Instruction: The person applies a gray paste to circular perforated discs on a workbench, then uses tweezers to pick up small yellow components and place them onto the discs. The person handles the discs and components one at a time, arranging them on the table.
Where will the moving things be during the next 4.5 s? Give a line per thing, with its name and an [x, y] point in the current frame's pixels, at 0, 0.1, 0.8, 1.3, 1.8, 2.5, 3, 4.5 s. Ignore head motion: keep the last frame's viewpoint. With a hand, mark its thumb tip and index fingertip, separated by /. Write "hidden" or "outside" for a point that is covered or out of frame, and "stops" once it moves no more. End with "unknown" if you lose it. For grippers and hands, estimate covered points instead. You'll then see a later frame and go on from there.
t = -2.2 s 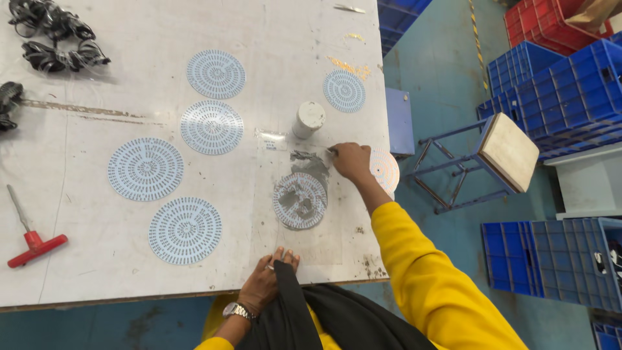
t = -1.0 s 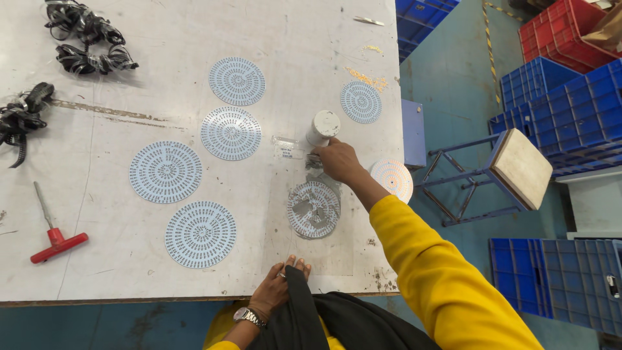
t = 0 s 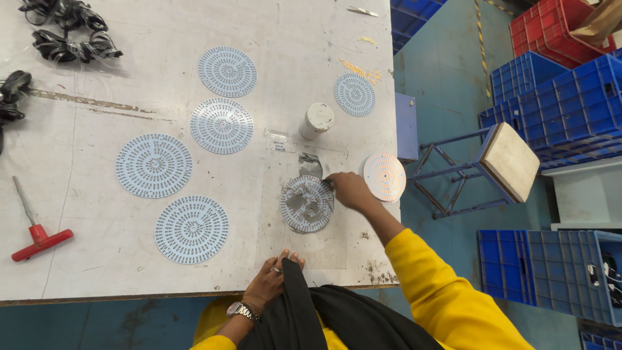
small dark scraper blade: [328, 183] [334, 173] [326, 163] [306, 173] [328, 162] [312, 173] [301, 168] [327, 169]
left hand: [301, 269]/[314, 247] [301, 269]/[314, 247] [299, 275]/[312, 250] [301, 269]/[313, 247] [303, 279]/[317, 255] [298, 283]/[314, 259] [300, 280]/[312, 254] [306, 282]/[317, 260]
right hand: [329, 178]/[323, 177] [332, 170]/[327, 168] [324, 159]/[322, 154] [307, 172]/[297, 159] [332, 165]/[317, 160] [309, 168]/[306, 167] [309, 170]/[289, 163] [329, 170]/[312, 172]

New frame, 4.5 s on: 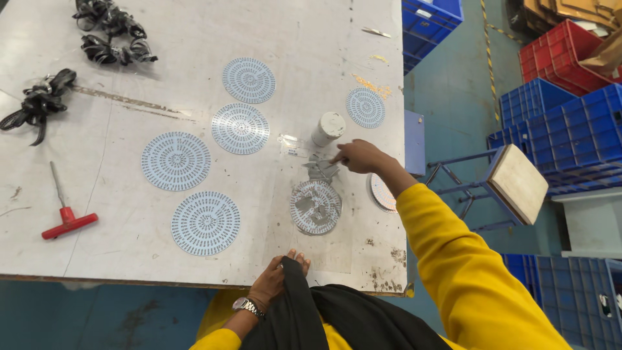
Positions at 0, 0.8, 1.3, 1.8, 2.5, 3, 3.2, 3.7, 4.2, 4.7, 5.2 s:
small dark scraper blade: [333, 161] [311, 173] [337, 172] [334, 170] [322, 168] [338, 175] [340, 169] [336, 199] [356, 193] [341, 193] [324, 184]
right hand: [335, 162]/[319, 163] [312, 167]/[303, 178] [340, 174]/[338, 179] [345, 174]/[324, 160] [331, 164]/[313, 172] [352, 172]/[332, 180] [340, 172]/[329, 170] [347, 201]/[330, 202] [355, 191]/[347, 187] [346, 197]/[333, 191] [332, 185]/[317, 177]

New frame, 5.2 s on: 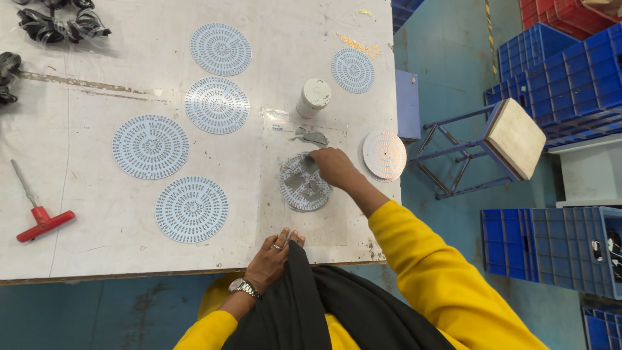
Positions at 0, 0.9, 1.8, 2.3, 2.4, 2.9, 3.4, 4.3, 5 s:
small dark scraper blade: [311, 159] [301, 166] [284, 165] [281, 198] [284, 205] [313, 208] [300, 184] [321, 169] [313, 205]
right hand: [320, 160]/[303, 152] [307, 167]/[293, 160] [283, 168]/[280, 164] [292, 202]/[274, 198] [294, 207]/[279, 204] [325, 216]/[311, 212] [310, 184]/[291, 188] [338, 169]/[314, 170] [318, 219]/[311, 210]

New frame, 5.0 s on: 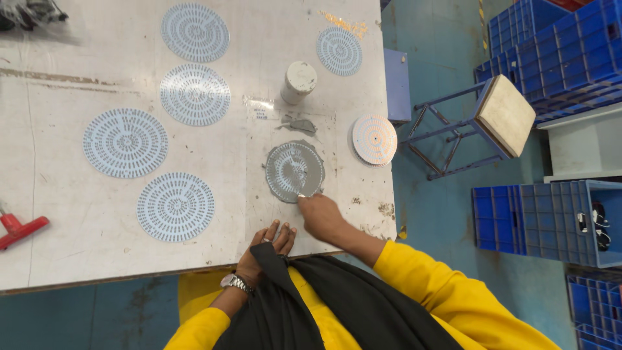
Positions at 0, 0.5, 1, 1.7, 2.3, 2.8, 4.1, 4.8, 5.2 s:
small dark scraper blade: [302, 198] [320, 168] [314, 170] [301, 180] [305, 198] [298, 183] [303, 186] [284, 194] [313, 199]
right hand: [309, 212]/[301, 203] [330, 166]/[313, 171] [328, 167]/[309, 169] [298, 188]/[293, 180] [324, 200]/[302, 196] [313, 185]/[293, 182] [312, 185]/[298, 190] [299, 189]/[282, 195] [329, 200]/[316, 203]

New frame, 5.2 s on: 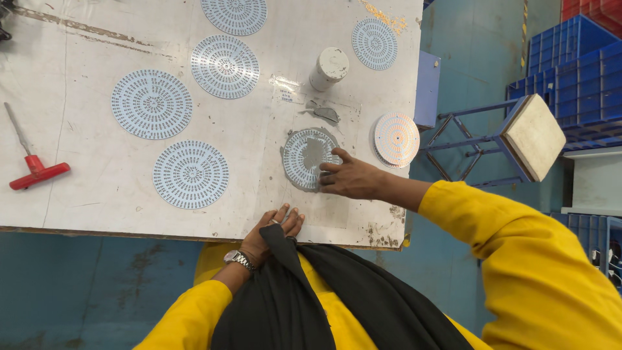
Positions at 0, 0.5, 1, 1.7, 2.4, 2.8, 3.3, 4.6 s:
small dark scraper blade: [320, 186] [316, 124] [297, 131] [300, 135] [304, 185] [309, 158] [324, 140] [321, 179]
right hand: [335, 189]/[322, 190] [324, 125]/[309, 121] [313, 127]/[291, 133] [309, 130]/[290, 139] [310, 188]/[302, 187] [315, 152]/[298, 157] [340, 138]/[319, 147] [329, 179]/[319, 182]

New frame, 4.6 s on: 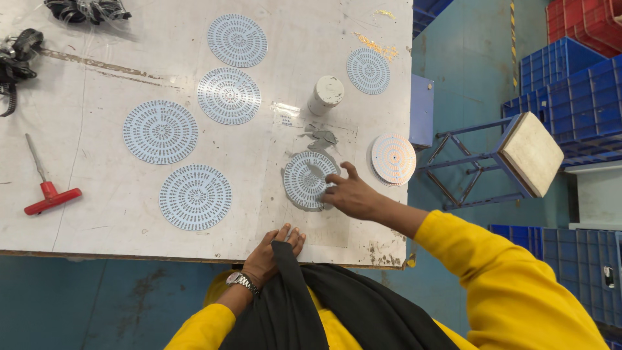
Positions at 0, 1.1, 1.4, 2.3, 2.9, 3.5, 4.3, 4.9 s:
small dark scraper blade: [323, 198] [306, 154] [305, 171] [333, 107] [328, 128] stops
pale blue patterned disc: [311, 180] [311, 180] [311, 180] [311, 180] [311, 180] [311, 180] [292, 187] [334, 253]
clear plastic stencil sheet: [309, 180] [309, 180] [309, 180] [309, 180] [309, 180] [307, 192] [327, 152] [286, 149]
left hand: [299, 247]/[310, 227] [296, 244]/[309, 223] [295, 245]/[308, 223] [315, 251]/[314, 213] [304, 259]/[303, 253] [307, 266]/[307, 266] [326, 167]/[324, 169] [299, 196]/[293, 195]
right hand: [330, 198]/[320, 202] [325, 155]/[302, 160] [318, 168]/[298, 175] [323, 104]/[344, 30] [391, 217]/[417, 192] [371, 259]/[384, 236] [240, 175]/[251, 137] [360, 261]/[374, 253]

